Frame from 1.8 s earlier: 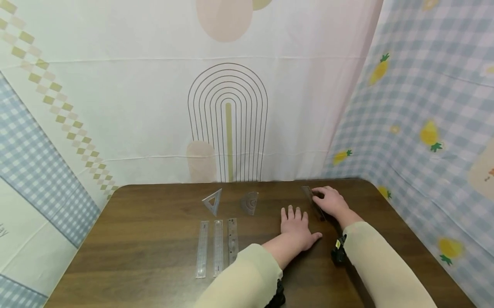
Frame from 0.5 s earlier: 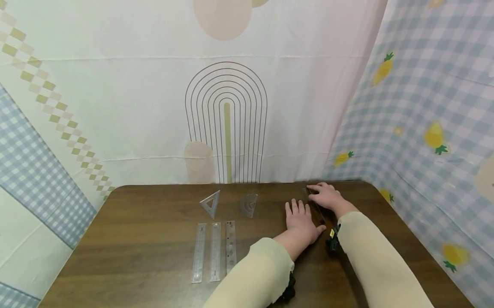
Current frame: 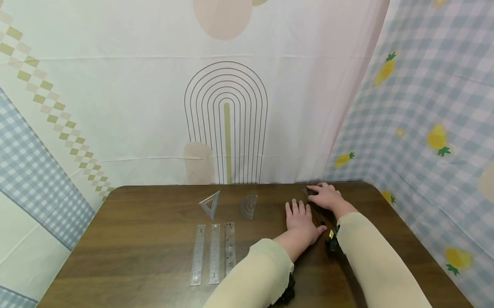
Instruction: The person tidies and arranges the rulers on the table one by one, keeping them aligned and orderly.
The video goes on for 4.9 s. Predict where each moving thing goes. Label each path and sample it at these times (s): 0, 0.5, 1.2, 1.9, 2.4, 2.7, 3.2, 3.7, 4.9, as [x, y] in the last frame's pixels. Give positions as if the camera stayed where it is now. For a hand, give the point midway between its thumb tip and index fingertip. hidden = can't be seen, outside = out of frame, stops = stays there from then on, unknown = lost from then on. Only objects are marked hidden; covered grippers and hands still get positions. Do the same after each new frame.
clear straight ruler: [313, 206] [312, 206] [312, 206] [312, 206] [313, 206] [314, 206] [314, 207] [311, 209] [295, 216]
right hand: [309, 191] [309, 192] [310, 191] [310, 188] [313, 187] [314, 187] [315, 189] [313, 189] [296, 194]

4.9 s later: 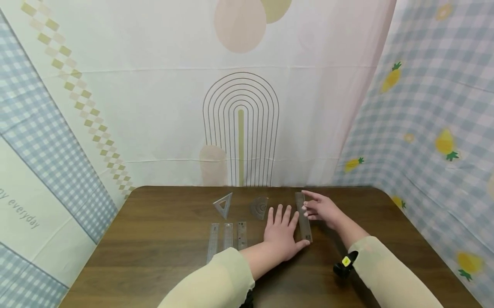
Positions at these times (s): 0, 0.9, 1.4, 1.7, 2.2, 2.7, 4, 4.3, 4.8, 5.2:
clear straight ruler: [304, 217] [291, 225] [284, 229] [278, 232] [271, 235] [265, 241] [259, 247] stops
left hand: [306, 226] [293, 234] unknown
right hand: [306, 196] [293, 202] [287, 206] [281, 209] [274, 212] [268, 217] [260, 224] stops

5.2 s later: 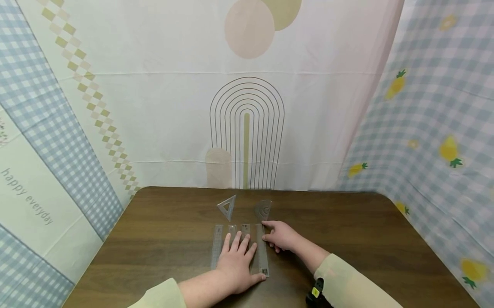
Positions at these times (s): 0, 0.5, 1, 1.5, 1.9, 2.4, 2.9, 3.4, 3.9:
right hand: [263, 229] [263, 229] [263, 230] [263, 229] [264, 227] [265, 227] [262, 225] [255, 220] [246, 211]

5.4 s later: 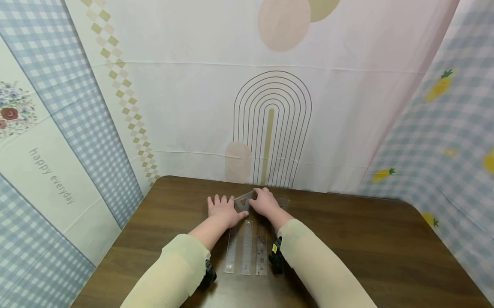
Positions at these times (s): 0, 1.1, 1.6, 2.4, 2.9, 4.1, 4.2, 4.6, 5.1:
right hand: [254, 194] [252, 193] [252, 192] [252, 191] [251, 190] [253, 188] [254, 187] [257, 185] [262, 185]

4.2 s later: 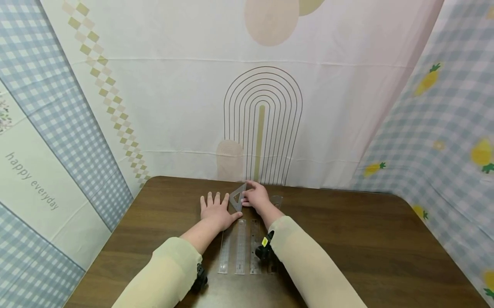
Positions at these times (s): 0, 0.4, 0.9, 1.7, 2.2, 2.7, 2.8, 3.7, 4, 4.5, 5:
clear triangular set square: [238, 198] [241, 196] [245, 196] [258, 200] [268, 208] [279, 221] [280, 223] [290, 241] stops
right hand: [247, 185] [250, 183] [255, 183] [270, 189] [280, 198] [291, 211] [293, 213] [303, 231] [304, 232] [303, 232] [297, 228]

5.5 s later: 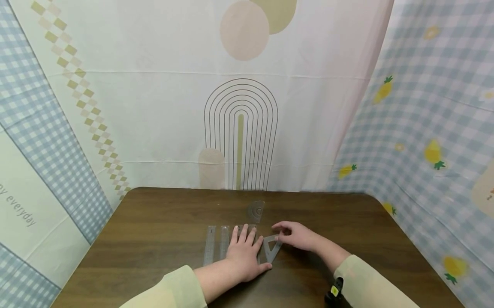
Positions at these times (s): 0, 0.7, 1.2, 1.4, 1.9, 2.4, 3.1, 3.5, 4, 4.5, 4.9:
clear triangular set square: [272, 246] [272, 246] [274, 247] [275, 248] [278, 251] [280, 256] [282, 260] stops
right hand: [275, 233] [275, 240] [276, 241] [278, 243] [281, 248] [284, 254] [287, 261] stops

